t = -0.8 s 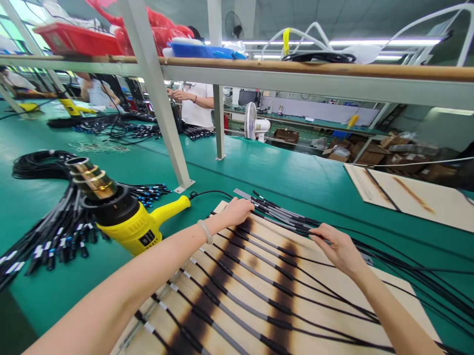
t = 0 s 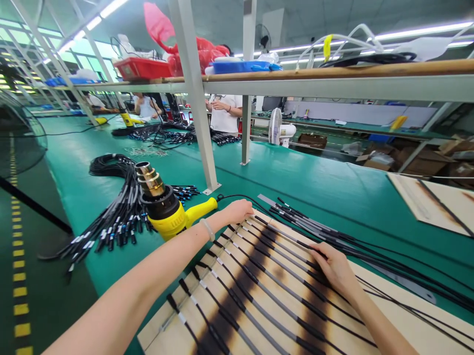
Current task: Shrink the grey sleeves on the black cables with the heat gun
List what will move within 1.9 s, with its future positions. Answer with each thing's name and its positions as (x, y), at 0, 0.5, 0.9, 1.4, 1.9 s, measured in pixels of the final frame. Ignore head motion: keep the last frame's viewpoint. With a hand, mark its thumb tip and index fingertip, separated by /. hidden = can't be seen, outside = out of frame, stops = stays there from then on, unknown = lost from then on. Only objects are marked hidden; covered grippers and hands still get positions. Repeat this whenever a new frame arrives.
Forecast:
black cable with grey sleeve: (305, 246) (302, 246) (310, 255) (318, 260) (317, 260)
left hand: (251, 215)/(251, 220) (246, 213)/(253, 217) (245, 216)/(252, 220) (242, 213)/(247, 204) (237, 210)/(242, 209)
right hand: (312, 251)/(308, 250) (308, 249)/(304, 248) (316, 259)/(312, 260) (324, 265)/(321, 262) (317, 261)/(316, 259)

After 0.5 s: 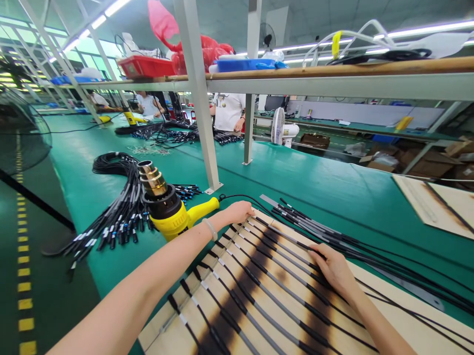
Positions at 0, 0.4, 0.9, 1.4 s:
black cable with grey sleeve: (305, 248) (313, 257) (321, 262) (320, 262)
left hand: (249, 214)/(255, 217) (247, 217)/(254, 221) (244, 213)/(249, 204) (239, 210)/(244, 209)
right hand: (311, 251)/(307, 250) (319, 261)/(315, 262) (328, 268)/(324, 264) (320, 263)/(319, 262)

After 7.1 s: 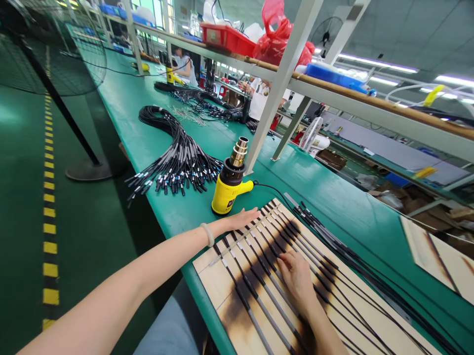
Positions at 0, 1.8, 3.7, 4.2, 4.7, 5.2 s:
yellow heat gun: (226, 192) (226, 192) (226, 192) (228, 187) (254, 169) (364, 232)
left hand: (259, 213)/(262, 213) (256, 222)/(255, 214) (246, 227)/(248, 216) (233, 206)/(217, 181) (250, 179)/(250, 160) (381, 183)/(406, 197)
right hand: (280, 258)/(277, 258) (260, 275)/(259, 278) (257, 291)/(257, 285) (279, 304)/(274, 305) (363, 340)/(357, 324) (414, 261)/(364, 223)

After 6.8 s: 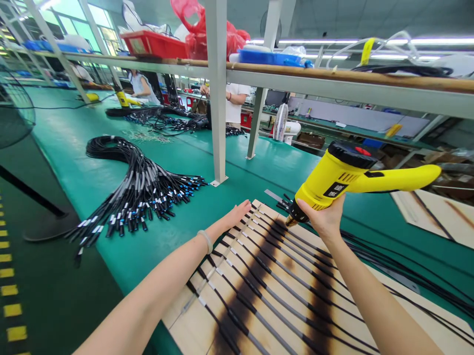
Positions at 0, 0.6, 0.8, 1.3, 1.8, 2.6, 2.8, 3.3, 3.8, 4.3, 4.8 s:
yellow heat gun: (330, 180) (326, 180) (323, 178) (319, 177) (316, 177) (311, 176) (309, 176) (307, 177) (308, 177) (320, 185) (309, 179)
right hand: (297, 201)/(326, 186) (294, 200)/(322, 186) (293, 201)/(321, 186) (289, 200)/(317, 186) (287, 199)/(314, 185) (282, 198)/(309, 184) (281, 199)/(307, 184) (279, 199)/(305, 185) (282, 200)/(309, 185) (288, 209)/(316, 191) (281, 201)/(307, 185)

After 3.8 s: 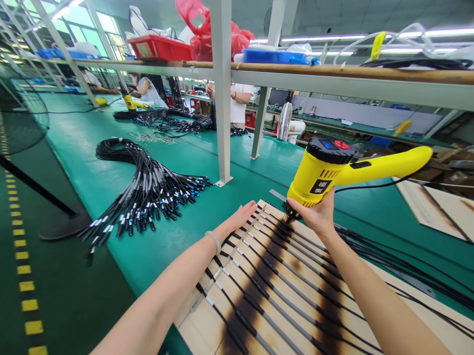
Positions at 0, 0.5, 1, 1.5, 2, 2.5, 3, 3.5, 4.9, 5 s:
yellow heat gun: (316, 177) (329, 184) (317, 178) (315, 178) (316, 177) (318, 179) (330, 189) (321, 180) (314, 181) (316, 177)
right hand: (289, 199)/(317, 184) (296, 209)/(325, 190) (288, 201)/(315, 184) (286, 201)/(312, 184) (287, 200)/(312, 184) (288, 202)/(314, 184) (297, 212)/(325, 192) (289, 204)/(315, 185) (286, 204)/(311, 187) (287, 201)/(314, 185)

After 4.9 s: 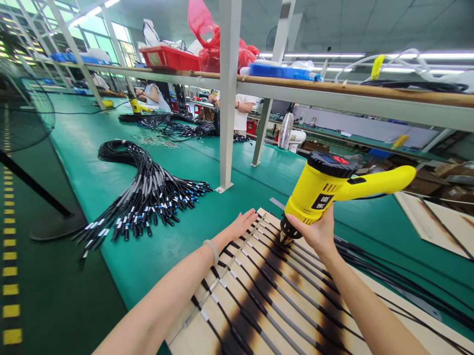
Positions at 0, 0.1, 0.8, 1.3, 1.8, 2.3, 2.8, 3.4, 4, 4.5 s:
yellow heat gun: (315, 192) (318, 188) (323, 195) (336, 210) (324, 203) (319, 197) (316, 198) (314, 199) (313, 196) (314, 187)
left hand: (256, 214)/(259, 210) (256, 214)/(259, 209) (256, 214)/(258, 210) (249, 224)/(246, 215) (249, 230)/(249, 219) unknown
right hand: (287, 214)/(313, 198) (288, 211)/(315, 196) (291, 218)/(318, 200) (300, 233)/(329, 214) (291, 227)/(319, 206) (287, 221)/(314, 202) (286, 224)/(311, 204) (284, 225)/(311, 203) (284, 220)/(311, 201) (288, 212)/(314, 196)

